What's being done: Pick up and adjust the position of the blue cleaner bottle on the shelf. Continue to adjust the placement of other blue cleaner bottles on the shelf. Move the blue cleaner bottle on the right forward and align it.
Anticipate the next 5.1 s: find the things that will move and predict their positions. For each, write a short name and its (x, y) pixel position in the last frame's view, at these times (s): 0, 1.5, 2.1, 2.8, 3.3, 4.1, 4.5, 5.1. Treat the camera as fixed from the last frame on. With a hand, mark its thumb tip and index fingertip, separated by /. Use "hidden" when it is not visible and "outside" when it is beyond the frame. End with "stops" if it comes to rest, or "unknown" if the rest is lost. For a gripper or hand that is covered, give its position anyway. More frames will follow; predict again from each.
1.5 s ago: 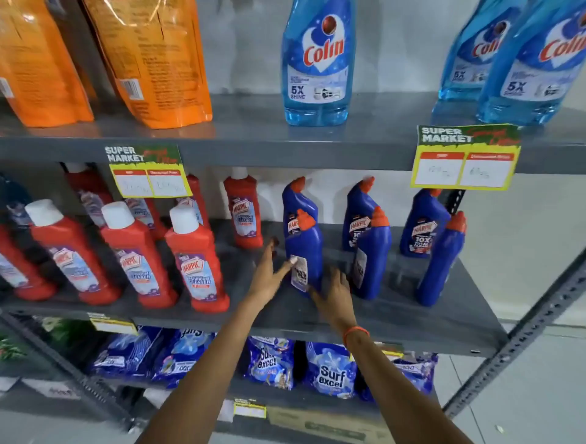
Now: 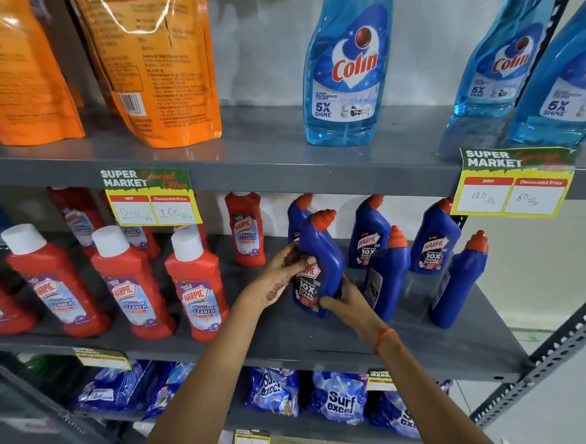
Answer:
blue Harpic cleaner bottle: (318, 265) (302, 271) stops
blue Harpic cleaner bottle: (386, 275) (386, 275) (389, 272) (397, 258) (393, 270) (372, 272) stops
left hand: (313, 262)/(313, 246) (334, 257)/(284, 221) (385, 272)/(377, 249) (412, 250)/(384, 241) (397, 260)/(392, 242) (378, 268)/(364, 254) (396, 264)/(353, 235) (480, 278)/(455, 256)
right hand: (316, 302)/(318, 277) (350, 278)/(354, 252) (376, 300)/(390, 291) (368, 306)/(414, 271) (384, 310)/(390, 285) (379, 303)/(385, 276) (404, 295)/(411, 271) (436, 306)/(462, 285)

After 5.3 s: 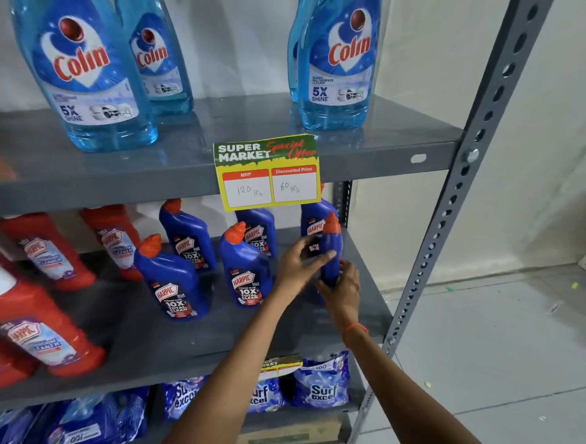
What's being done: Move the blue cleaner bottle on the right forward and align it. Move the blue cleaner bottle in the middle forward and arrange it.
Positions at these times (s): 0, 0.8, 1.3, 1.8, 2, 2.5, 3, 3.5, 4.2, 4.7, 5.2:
blue Harpic cleaner bottle: (245, 266) (245, 266) (245, 266) (245, 266) (245, 266) (245, 266) (245, 266) (245, 266) (252, 267) (258, 288) (260, 299)
blue Harpic cleaner bottle: (331, 253) (330, 248) (330, 263) (335, 265) (335, 265) (336, 265) (339, 272) (345, 283) (343, 288) stops
left hand: (337, 251)/(324, 241) (331, 236)/(321, 229) (333, 259)/(328, 236) (337, 263)/(321, 247) (339, 262)/(319, 251) (331, 280)/(310, 261) (332, 312)/(324, 296) (337, 325)/(326, 302) (242, 311)/(224, 293) (246, 329)/(239, 321) (247, 342)/(244, 328)
right hand: (317, 281)/(334, 266) (327, 268)/(339, 246) (330, 294)/(333, 272) (342, 287)/(344, 255) (345, 287)/(344, 256) (360, 284)/(366, 263) (357, 307)/(352, 289) (361, 320)/(369, 304) (258, 305)/(273, 285) (261, 326)/(273, 302) (257, 341)/(270, 317)

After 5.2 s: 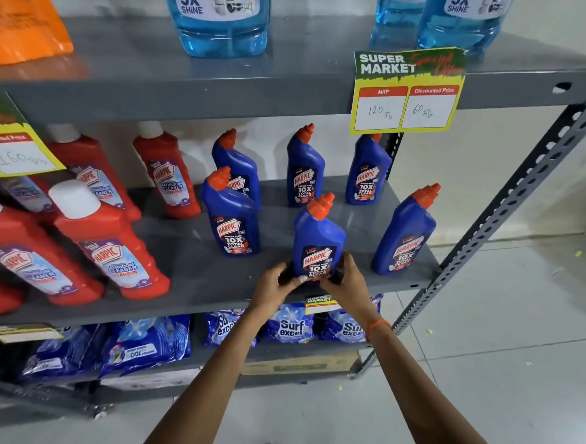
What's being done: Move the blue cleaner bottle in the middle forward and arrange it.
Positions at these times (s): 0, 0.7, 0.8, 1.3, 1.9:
blue Harpic cleaner bottle: (232, 215) (232, 215) (234, 213) (236, 236) (235, 242)
left hand: (307, 279)/(300, 267) (226, 236)/(200, 222) (232, 236)/(213, 221) (229, 269)/(224, 254) (227, 277)/(219, 260)
right hand: (317, 278)/(328, 257) (237, 237)/(253, 214) (236, 236)/(255, 219) (245, 260)/(249, 248) (238, 284)/(251, 263)

